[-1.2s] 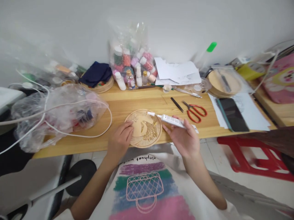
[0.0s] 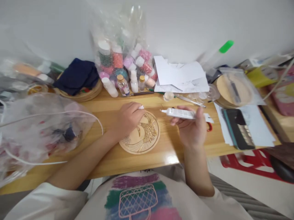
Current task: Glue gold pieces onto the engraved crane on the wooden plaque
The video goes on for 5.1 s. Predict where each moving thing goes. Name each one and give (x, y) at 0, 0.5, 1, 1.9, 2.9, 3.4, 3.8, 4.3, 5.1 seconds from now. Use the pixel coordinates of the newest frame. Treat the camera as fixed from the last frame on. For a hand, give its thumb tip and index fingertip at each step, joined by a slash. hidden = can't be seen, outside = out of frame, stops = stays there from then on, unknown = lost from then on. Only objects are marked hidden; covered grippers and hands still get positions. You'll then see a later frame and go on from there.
white glue tube: (187, 114) (182, 123) (181, 123) (180, 123) (183, 126) (184, 126) (184, 127) (183, 127) (186, 127)
right hand: (200, 105)/(181, 108) (172, 116)/(173, 119) (171, 115)/(172, 119) (171, 116)/(172, 120) (172, 117)/(173, 121) (172, 117)/(172, 121) (171, 117)/(172, 122) (171, 118)/(171, 122) (175, 118)/(175, 121)

